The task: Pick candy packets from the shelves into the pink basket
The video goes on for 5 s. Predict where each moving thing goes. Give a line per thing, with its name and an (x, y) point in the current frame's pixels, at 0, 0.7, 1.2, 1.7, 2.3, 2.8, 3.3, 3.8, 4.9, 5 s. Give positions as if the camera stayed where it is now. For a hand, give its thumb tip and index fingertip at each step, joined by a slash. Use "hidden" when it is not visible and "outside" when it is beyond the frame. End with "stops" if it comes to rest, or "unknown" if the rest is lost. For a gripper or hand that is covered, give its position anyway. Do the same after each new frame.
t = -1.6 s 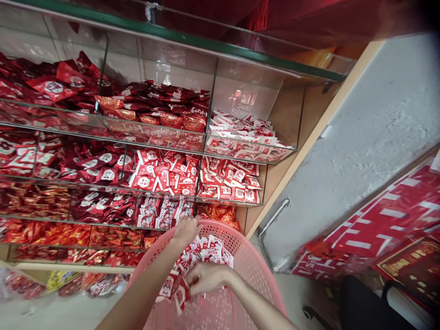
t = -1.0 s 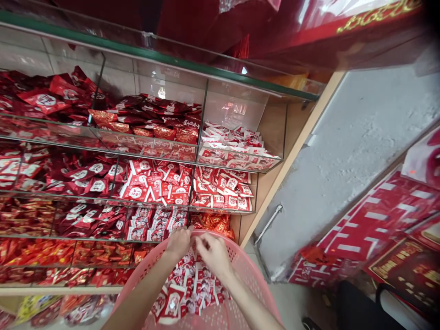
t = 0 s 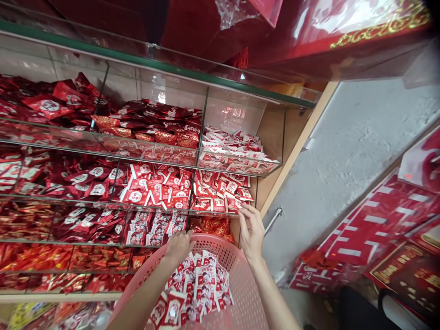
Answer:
pink plastic basket: (194, 295) (195, 303) (199, 311) (200, 304) (195, 291) (196, 288) (196, 284) (199, 295) (201, 304) (201, 300)
red candy packet with cream ends: (233, 204) (207, 248) (175, 286) hidden hidden hidden hidden hidden hidden hidden
red candy packet with cream ends: hidden hidden hidden hidden (218, 205) (219, 204) (220, 201) (214, 220) (176, 308) (176, 309)
right hand: (241, 215)/(238, 210) (212, 233)/(212, 237) (168, 287)/(174, 290) (165, 287)/(160, 287) (202, 236)/(204, 248) (218, 204)/(216, 201) (226, 193)/(223, 196) (221, 222)/(224, 227) outside outside

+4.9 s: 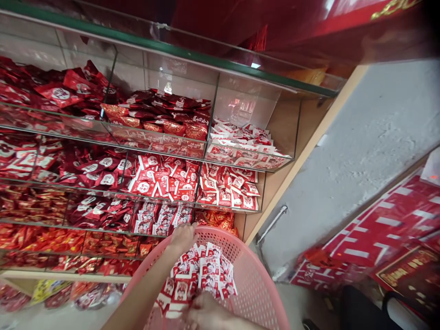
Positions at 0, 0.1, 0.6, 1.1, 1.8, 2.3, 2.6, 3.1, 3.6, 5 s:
pink plastic basket: (205, 291) (205, 287) (201, 278) (201, 276) (201, 277) (204, 286) (201, 293) (202, 294) (207, 294) (193, 307)
red candy packet with cream ends: (250, 203) (250, 203) (250, 203) (248, 201) (250, 199) (219, 226) (210, 247) (200, 259) (168, 284) (155, 306)
left hand: (198, 233)/(197, 227) (197, 233)/(197, 227) (197, 231)/(196, 227) (196, 232)/(196, 227) (197, 233)/(196, 227) (198, 232)/(199, 228) (195, 233)/(198, 224) (191, 230)/(196, 221) (191, 229)/(197, 222) (184, 247)/(191, 238)
right hand: (185, 315)/(186, 322) (189, 316)/(193, 323) (254, 202)/(251, 197) (257, 198)/(255, 197) (258, 195)/(259, 201) (231, 227)/(233, 233) (219, 250)/(223, 253) (207, 267)/(213, 266) (173, 298)/(180, 291) unknown

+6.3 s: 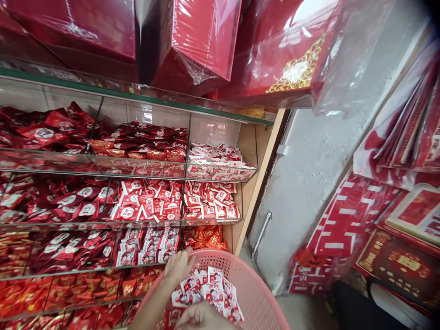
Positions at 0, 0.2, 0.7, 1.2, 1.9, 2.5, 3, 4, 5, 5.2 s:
pink plastic basket: (212, 303) (209, 308) (209, 305) (206, 303) (209, 303) (214, 326) (214, 329) (209, 318) (207, 308) (208, 308)
red candy packet with cream ends: hidden hidden hidden (211, 209) (222, 214) (209, 262) (178, 317) hidden hidden hidden
right hand: outside (200, 263)/(200, 266) (207, 209)/(215, 211) (207, 208)/(214, 207) (227, 210)/(225, 204) (209, 266)/(207, 249) (172, 328)/(171, 308) outside/(165, 303) (215, 210)/(216, 210) (221, 213)/(220, 210)

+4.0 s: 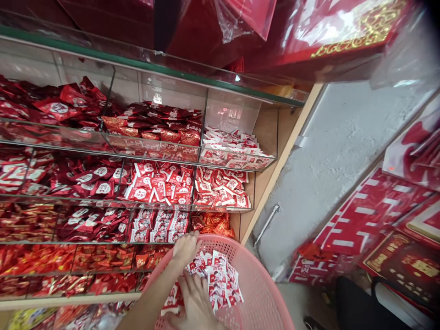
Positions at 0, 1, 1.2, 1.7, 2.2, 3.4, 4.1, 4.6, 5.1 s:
pink plastic basket: (216, 295) (214, 286) (215, 287) (217, 297) (219, 305) (217, 294) (213, 284) stops
red candy packet with cream ends: hidden (230, 200) (234, 205) (210, 242) (200, 259) (199, 292) stops
right hand: (166, 320)/(175, 278) (227, 197)/(227, 198) (233, 201)/(232, 198) (212, 246)/(211, 232) (206, 260)/(203, 254) (204, 271)/(202, 264) (212, 194)/(208, 195) (204, 192)/(204, 190) (217, 177)/(213, 179)

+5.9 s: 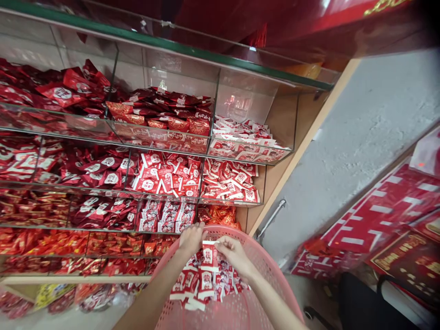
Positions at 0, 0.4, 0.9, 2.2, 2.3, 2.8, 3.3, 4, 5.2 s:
pink plastic basket: (224, 289) (226, 290) (225, 289) (219, 273) (219, 274) (220, 275) (223, 288) (226, 291) (227, 295)
red candy packet with cream ends: (208, 256) (198, 275) (194, 276) stops
red candy packet with cream ends: hidden hidden hidden (219, 189) (219, 188) (218, 197) (209, 241) (217, 266) (213, 268)
right hand: (214, 242)/(216, 248) (202, 262)/(206, 264) (202, 264)/(202, 264) (219, 185)/(216, 188) (219, 181)/(217, 185) (225, 209)/(220, 206) (219, 253)/(213, 250) (225, 273)/(221, 278) (222, 277)/(217, 280)

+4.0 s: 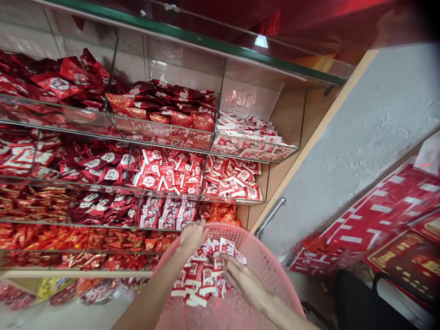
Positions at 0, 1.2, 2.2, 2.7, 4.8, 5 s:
pink plastic basket: (227, 288) (227, 291) (228, 290) (227, 285) (221, 260) (223, 263)
right hand: (227, 271)/(223, 275) (223, 274)/(218, 277) (185, 287)/(182, 281) (182, 286)/(180, 278) (205, 165)/(213, 164) (206, 168)/(209, 160)

